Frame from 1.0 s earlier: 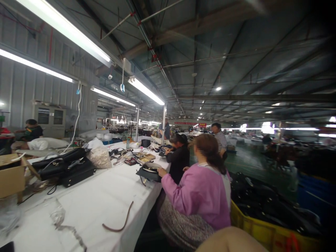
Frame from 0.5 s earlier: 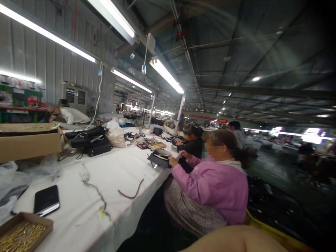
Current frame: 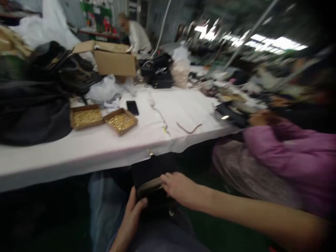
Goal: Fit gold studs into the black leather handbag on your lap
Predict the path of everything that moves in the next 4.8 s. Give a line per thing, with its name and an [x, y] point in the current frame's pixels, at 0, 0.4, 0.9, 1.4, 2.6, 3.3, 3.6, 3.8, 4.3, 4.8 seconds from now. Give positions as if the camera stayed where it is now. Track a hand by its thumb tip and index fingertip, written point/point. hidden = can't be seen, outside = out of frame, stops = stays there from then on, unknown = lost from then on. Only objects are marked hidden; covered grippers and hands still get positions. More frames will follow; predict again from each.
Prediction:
black leather handbag: [156, 183] [155, 183] [157, 182] [162, 184] [162, 185] [161, 185] [162, 185] [163, 185] [163, 182] [162, 182]
left hand: [146, 197]/[146, 186] [142, 201]/[140, 184] [141, 199]/[134, 188] unknown
right hand: [166, 192]/[166, 191] [151, 201]/[149, 198] [147, 202]/[147, 205] [151, 194]/[151, 198] [149, 199]/[144, 196] [146, 201]/[137, 197] [144, 199]/[138, 198] [144, 199]/[138, 198] [144, 196]/[138, 197] [141, 201]/[135, 201]

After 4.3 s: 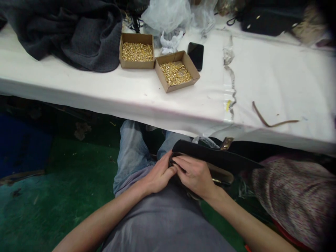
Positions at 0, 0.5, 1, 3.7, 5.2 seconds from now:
black leather handbag: [209, 165] [205, 162] [206, 163] [215, 158] [210, 175]
left hand: [176, 167]/[175, 149] [166, 167]/[169, 153] [165, 164]/[171, 152] [177, 167]/[180, 168] [172, 170]/[181, 163]
right hand: [178, 164]/[172, 161] [172, 165]/[166, 161] [173, 164]/[170, 161] [179, 57]/[176, 64] [185, 168]/[178, 167]

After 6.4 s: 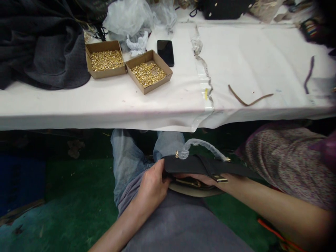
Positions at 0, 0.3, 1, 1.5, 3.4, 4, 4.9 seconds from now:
black leather handbag: [200, 172] [197, 171] [191, 167] [191, 167] [193, 174] [200, 173] [200, 170]
left hand: [167, 178]/[170, 163] [172, 182]/[169, 170] [173, 180]/[173, 176] [165, 176]/[171, 172] [170, 181]/[174, 173] [168, 177]/[170, 168] [169, 175]/[173, 169]

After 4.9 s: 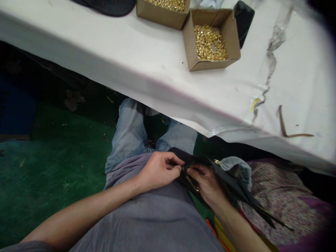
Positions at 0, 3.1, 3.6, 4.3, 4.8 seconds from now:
black leather handbag: [215, 178] [215, 175] [216, 174] [206, 173] [195, 171]
small gold stud: hidden [192, 168] hidden hidden [171, 166]
left hand: [180, 170]/[186, 166] [189, 157]/[195, 152] [191, 185]/[190, 150] [180, 174]/[181, 150] [167, 186]/[169, 152]
right hand: [187, 169]/[188, 167] [188, 169]/[185, 158] unknown

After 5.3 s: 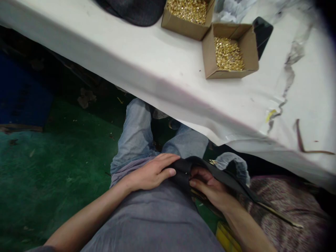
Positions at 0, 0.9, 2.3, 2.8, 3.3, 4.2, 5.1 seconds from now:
black leather handbag: [207, 178] [217, 181] [220, 190] [217, 191] [221, 180] [212, 176] [212, 177]
small gold stud: [187, 173] [194, 178] hidden hidden [196, 173] [181, 170] [183, 168]
left hand: [176, 172]/[184, 158] [192, 173]/[190, 166] [195, 177]/[191, 175] [196, 180]/[192, 176] [204, 188]/[195, 169] [179, 164]/[183, 168] [183, 166]/[182, 167]
right hand: [190, 179]/[189, 179] [200, 178]/[197, 180] [191, 181]/[187, 175] unknown

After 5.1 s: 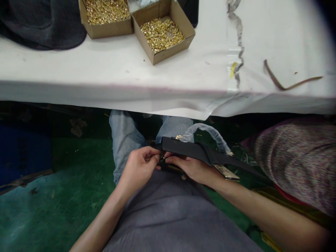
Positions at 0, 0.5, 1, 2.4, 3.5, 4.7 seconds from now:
black leather handbag: [192, 155] [191, 157] [190, 156] [185, 149] [186, 152] [186, 153]
small gold stud: [163, 158] [163, 157] [160, 157] [159, 151] [163, 149] [165, 153]
left hand: [162, 156]/[164, 157] [160, 157]/[161, 156] [157, 157]/[160, 155] [165, 160]/[160, 151] [169, 167]/[165, 150] [166, 170]/[163, 154]
right hand: [167, 158]/[166, 158] [167, 158]/[165, 159] [165, 156]/[163, 157] [161, 150]/[165, 150] [169, 155]/[167, 148] [175, 159]/[168, 150]

